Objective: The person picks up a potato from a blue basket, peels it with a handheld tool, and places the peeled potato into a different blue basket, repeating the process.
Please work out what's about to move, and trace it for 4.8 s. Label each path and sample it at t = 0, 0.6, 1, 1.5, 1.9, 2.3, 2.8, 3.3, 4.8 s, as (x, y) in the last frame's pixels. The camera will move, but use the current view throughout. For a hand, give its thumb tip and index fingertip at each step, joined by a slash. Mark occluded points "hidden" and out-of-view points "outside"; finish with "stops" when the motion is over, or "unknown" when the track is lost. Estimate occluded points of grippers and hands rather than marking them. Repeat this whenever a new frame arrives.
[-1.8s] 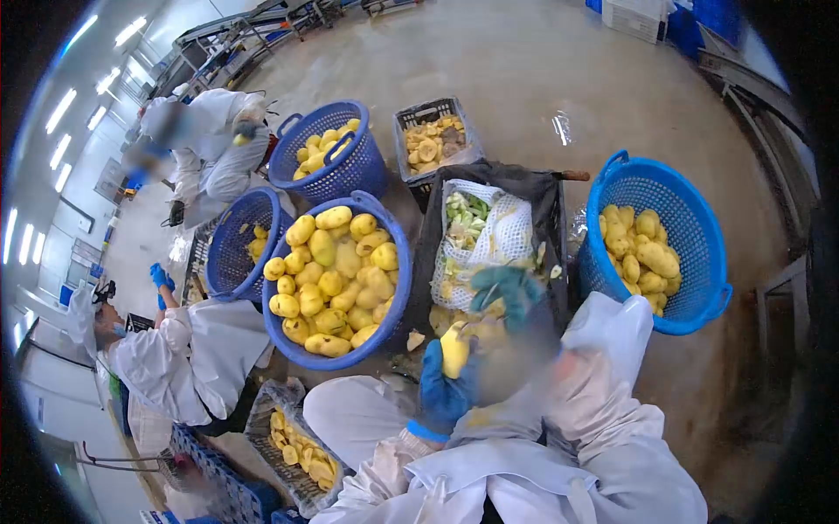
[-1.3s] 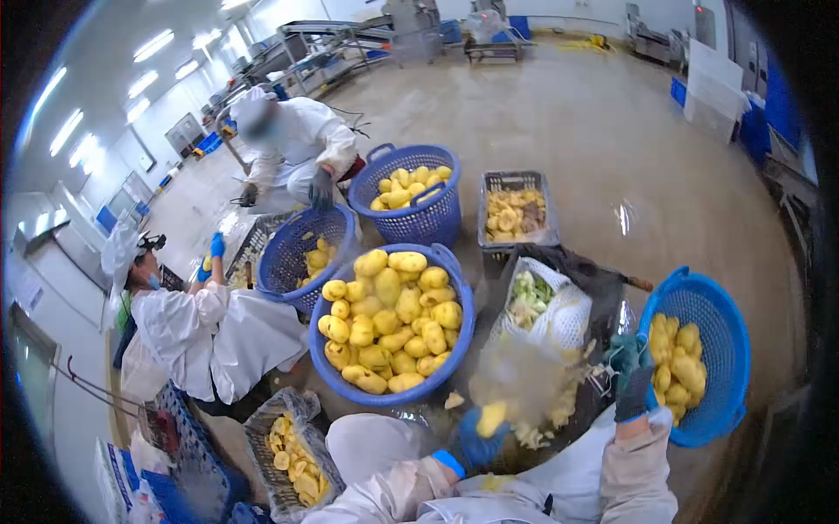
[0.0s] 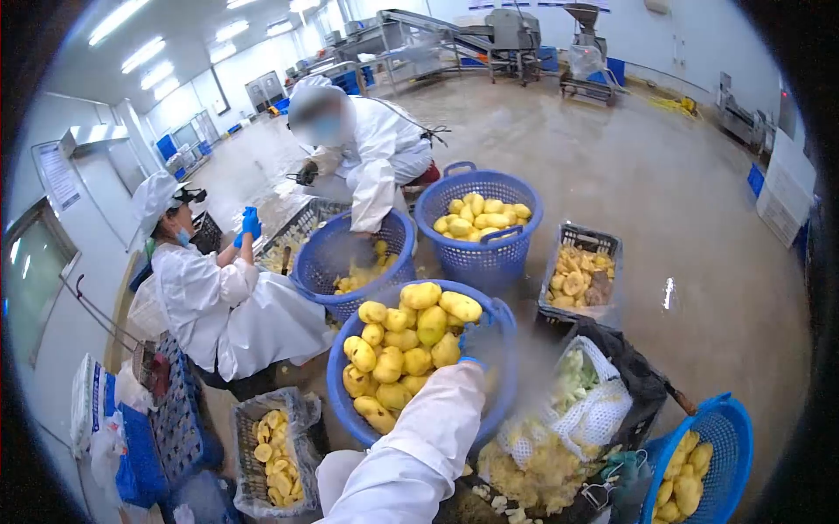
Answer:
metal vegetable peeler: (602, 491) (593, 518) (536, 516) (595, 502) (546, 519) outside outside outside outside
oval yellow potato: hidden (480, 454) outside outside outside outside outside outside outside
left hand: (501, 343)/(494, 316) (459, 432)/(499, 432) (485, 522)/(510, 506) outside outside outside outside/(509, 519) outside outside
right hand: (628, 462)/(624, 450) (616, 480)/(611, 482) (563, 490)/(555, 483) (591, 485)/(580, 482) (581, 501)/(567, 498) (577, 509)/(560, 507) (571, 510)/(562, 504) (569, 517)/(561, 509) (578, 512)/(556, 508)

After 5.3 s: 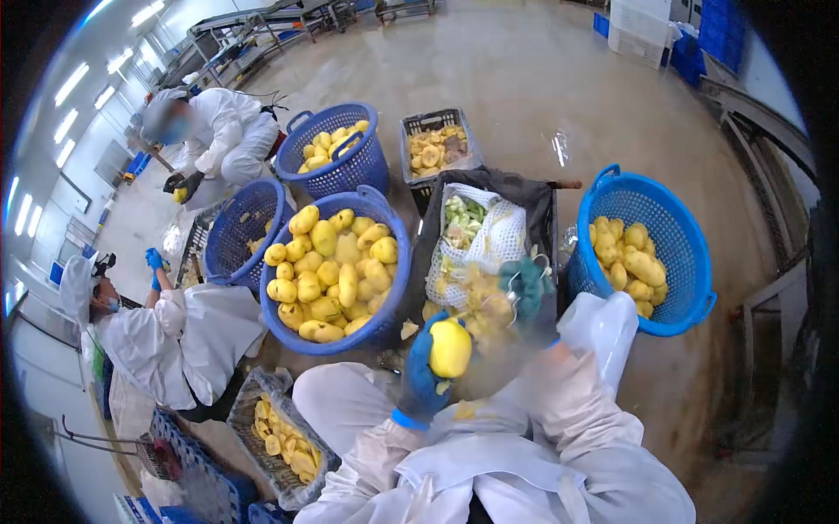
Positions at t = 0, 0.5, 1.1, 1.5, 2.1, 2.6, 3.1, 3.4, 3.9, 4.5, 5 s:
metal vegetable peeler: (513, 296) (484, 311) (492, 310) (475, 326) (462, 337) (485, 323) (499, 311) (502, 310) (499, 310) (474, 335) (481, 320)
left hand: (452, 359)/(446, 328) (455, 360)/(451, 329) (455, 362)/(430, 319) (462, 360)/(426, 314) (433, 329)/(453, 322) (450, 340)/(463, 326) (474, 362)/(461, 331) (464, 356)/(451, 326) (460, 352)/(437, 323) (442, 334)/(464, 326) (450, 343)/(455, 331)
right hand: (523, 266)/(507, 273) (497, 279)/(483, 286) (496, 281)/(480, 289) (499, 289)/(481, 291) (495, 300)/(478, 298) (505, 295)/(485, 298) (508, 277)/(491, 283) (511, 281)/(492, 286) (517, 284)/(495, 291) (496, 299)/(483, 299) (498, 293)/(485, 295)

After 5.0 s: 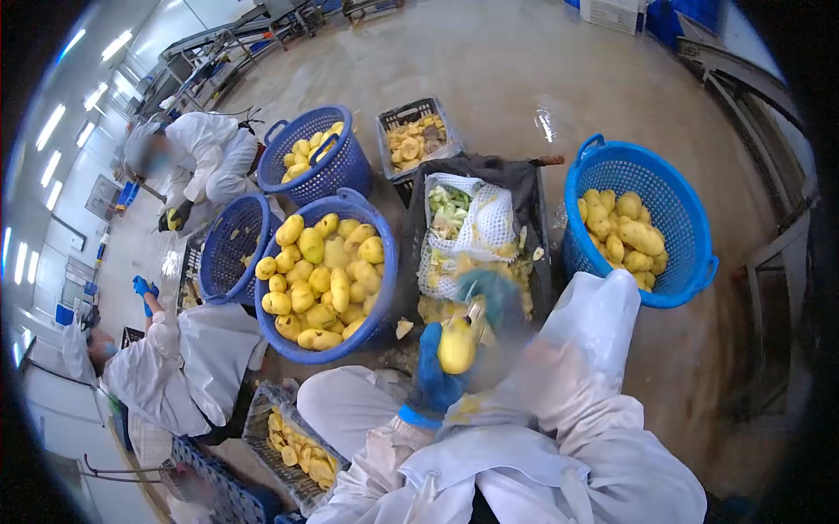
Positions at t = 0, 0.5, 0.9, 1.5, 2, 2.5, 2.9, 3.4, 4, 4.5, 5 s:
metal vegetable peeler: (469, 313) (503, 286) (464, 314) (468, 312) (469, 306) (452, 337) (487, 295) (471, 311) (466, 316) (466, 317) (461, 333)
left hand: (442, 339)/(447, 325) (452, 351)/(452, 324) (462, 348)/(444, 323) (430, 342)/(423, 314) (441, 343)/(429, 319) (461, 353)/(439, 325) (470, 353)/(443, 322) (470, 355)/(444, 324) (448, 341)/(440, 323) (447, 345)/(445, 328) (436, 338)/(443, 327)
right hand: (483, 283)/(471, 286) (505, 263)/(491, 264) (494, 271)/(478, 279) (486, 271)/(464, 289) (483, 269)/(464, 281) (480, 288)/(460, 297) (493, 271)/(479, 276) (491, 274)/(476, 283) (491, 284)/(472, 289) (483, 286)/(468, 288) (497, 279)/(481, 283)

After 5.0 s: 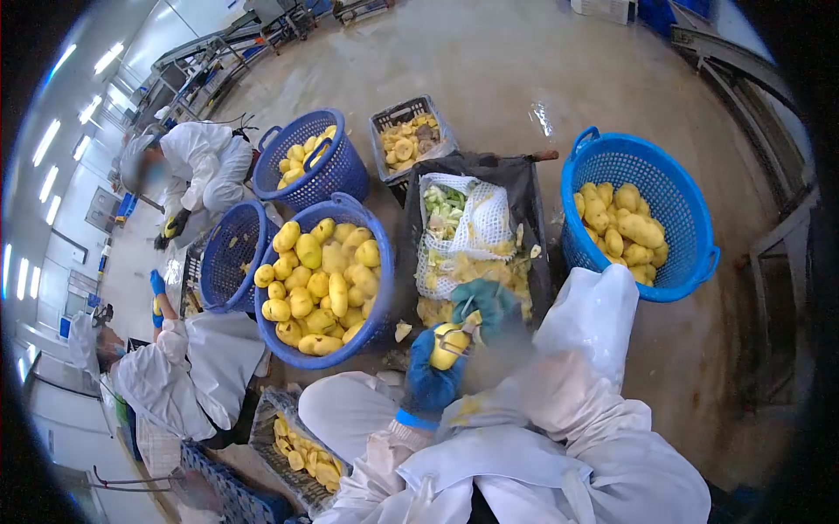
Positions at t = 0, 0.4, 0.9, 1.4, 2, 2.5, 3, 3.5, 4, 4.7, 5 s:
metal vegetable peeler: (456, 337) (487, 298) (491, 289) (468, 310) (482, 302) (471, 291) (527, 248) (507, 260) (502, 259) (421, 333) (423, 349)
oval yellow potato: (447, 346) (446, 348) (441, 342) (445, 349) (438, 354) (432, 348) (362, 259) (277, 132) hidden hidden hidden
long yellow potato: (286, 237) (286, 237) (286, 237) (286, 237) (286, 237) (286, 237) (286, 237) (286, 237) (289, 227) (429, 345) (424, 352)
left hand: (432, 343)/(439, 331) (447, 349)/(434, 328) (457, 348)/(433, 329) (458, 354)/(444, 333) (461, 361)/(436, 332) (413, 337)/(449, 333) (334, 255)/(348, 246) (279, 230)/(268, 219) (284, 227)/(292, 219) (398, 326)/(427, 308) (452, 359)/(421, 323)
right hand: (491, 282)/(475, 285) (497, 266)/(480, 275) (504, 261)/(484, 267) (489, 271)/(472, 283) (505, 256)/(479, 268) (486, 263)/(469, 269) (538, 205)/(530, 209) (510, 214)/(504, 232) (502, 213)/(497, 232) (417, 314)/(411, 307) (428, 330)/(419, 323)

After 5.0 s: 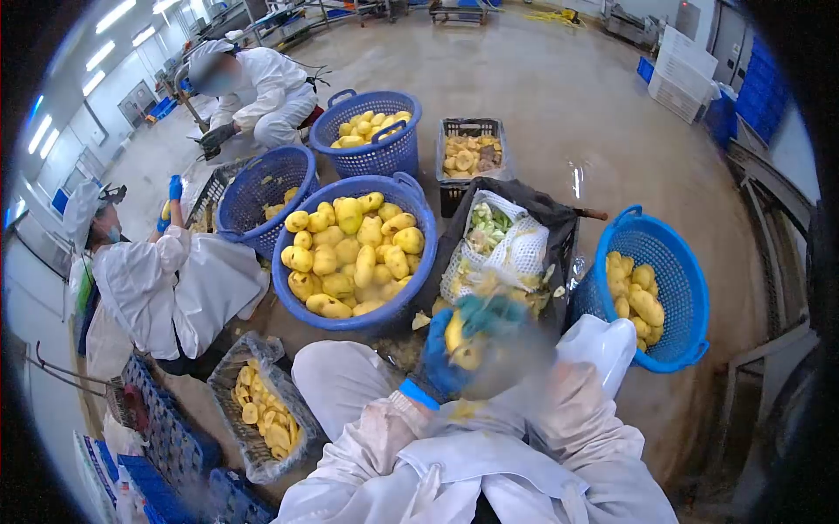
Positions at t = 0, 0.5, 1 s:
metal vegetable peeler: (471, 335) (525, 299) (498, 317)
long yellow potato: (463, 341) (468, 343) (479, 346)
left hand: (490, 353)/(471, 313) (450, 318)/(476, 320) (478, 345)/(484, 331)
right hand: (483, 319)/(473, 311) (525, 281)/(509, 278) (510, 288)/(498, 288)

